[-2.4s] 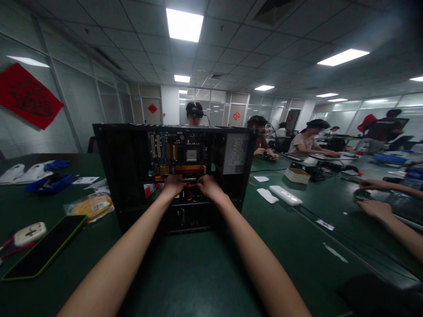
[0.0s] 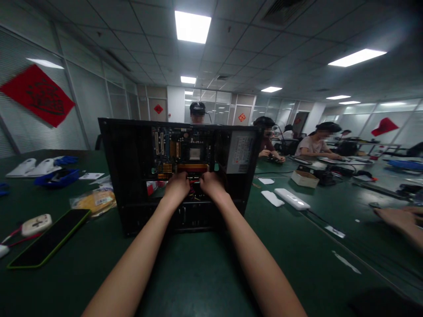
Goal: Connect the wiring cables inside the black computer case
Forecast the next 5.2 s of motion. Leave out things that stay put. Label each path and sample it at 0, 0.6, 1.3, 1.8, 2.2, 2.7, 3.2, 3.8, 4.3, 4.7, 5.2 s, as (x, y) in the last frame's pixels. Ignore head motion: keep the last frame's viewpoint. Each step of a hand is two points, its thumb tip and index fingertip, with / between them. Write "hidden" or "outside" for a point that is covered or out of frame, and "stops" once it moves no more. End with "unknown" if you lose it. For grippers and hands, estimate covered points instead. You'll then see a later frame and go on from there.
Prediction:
left hand: (187, 179)/(188, 178) (193, 184)/(194, 184) (188, 173)/(191, 172) (188, 173)/(192, 171) (186, 174)/(188, 170) (186, 182)/(188, 179) (186, 182)/(188, 182) (186, 182)/(188, 183) (187, 181)/(188, 182) (187, 180)/(187, 182) (184, 182)/(189, 178)
right hand: (201, 179)/(202, 182) (202, 176)/(201, 179) (198, 172)/(194, 170) (196, 171)/(195, 170) (196, 173)/(195, 176) (200, 183)/(198, 185) (201, 183)/(200, 185) stops

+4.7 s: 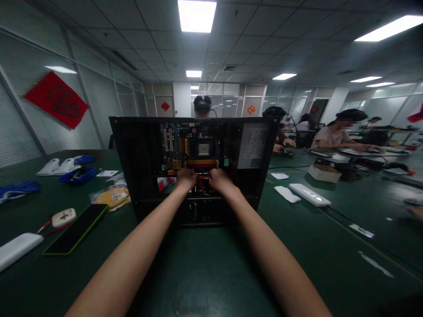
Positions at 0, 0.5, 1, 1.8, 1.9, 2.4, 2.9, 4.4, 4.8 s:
left hand: (196, 176)/(197, 177) (194, 178)/(198, 174) (200, 180)/(201, 178) (193, 174)/(196, 168) (193, 172)/(196, 169) (193, 171)/(196, 167) (195, 176)/(195, 172) (196, 178)/(197, 178) (196, 176)/(196, 177)
right hand: (211, 179)/(209, 179) (211, 176)/(210, 178) (212, 175)/(211, 177) (207, 172)/(204, 168) (207, 171)/(204, 167) (206, 170)/(204, 167) (205, 174)/(205, 176) (210, 177)/(209, 178) (209, 176)/(210, 178)

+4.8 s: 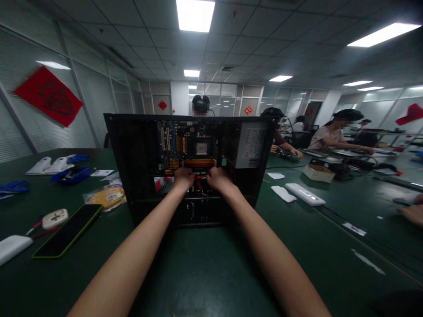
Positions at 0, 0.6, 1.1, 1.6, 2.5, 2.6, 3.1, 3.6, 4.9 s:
slim dark RAM stick: (200, 174) (201, 175) (202, 173) (203, 169) (199, 165) (198, 165) (200, 167) (199, 166) (200, 175)
left hand: (193, 176)/(194, 177) (193, 175)/(195, 174) (198, 180)/(199, 179) (200, 176)/(201, 178) (194, 163)/(198, 169) (193, 162)/(196, 168) (194, 168)/(200, 170) (191, 167)/(192, 162) (192, 179)/(194, 177)
right hand: (207, 177)/(208, 178) (208, 176)/(209, 179) (206, 176)/(207, 179) (207, 176)/(205, 173) (204, 166)/(202, 164) (203, 167)/(201, 166) (204, 165)/(208, 163) (202, 167)/(205, 165) (208, 179)/(206, 178)

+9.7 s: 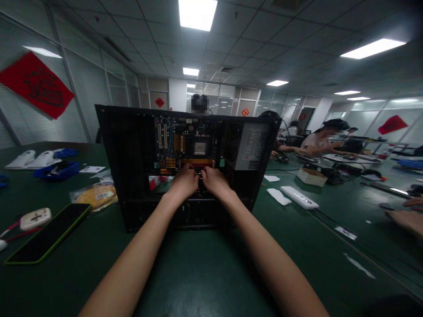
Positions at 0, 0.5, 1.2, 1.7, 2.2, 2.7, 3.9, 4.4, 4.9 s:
left hand: (197, 176)/(197, 179) (197, 179)/(199, 177) (191, 165)/(196, 170) (189, 165)/(194, 171) (191, 166)/(195, 174) (188, 167)/(192, 170) (189, 179)/(193, 180) stops
right hand: (202, 171)/(203, 175) (200, 172)/(200, 174) (204, 163)/(200, 163) (199, 167)/(192, 165) (200, 166)/(199, 164) (199, 169)/(199, 169) (205, 177)/(202, 178) stops

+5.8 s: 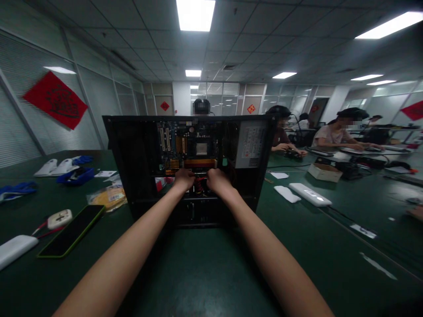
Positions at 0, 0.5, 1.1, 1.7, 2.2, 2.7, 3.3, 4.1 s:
left hand: (193, 178)/(196, 177) (193, 177)/(196, 176) (194, 175)/(194, 178) (200, 179)/(199, 178) (199, 180)/(200, 181) (192, 169)/(197, 165) (196, 167)/(195, 166) (193, 177)/(199, 167)
right hand: (210, 179)/(208, 179) (209, 178)/(208, 179) (210, 178)/(209, 178) (208, 179)/(209, 179) (208, 177)/(204, 174) (203, 179)/(203, 172) (202, 173)/(201, 168) (205, 174)/(206, 171)

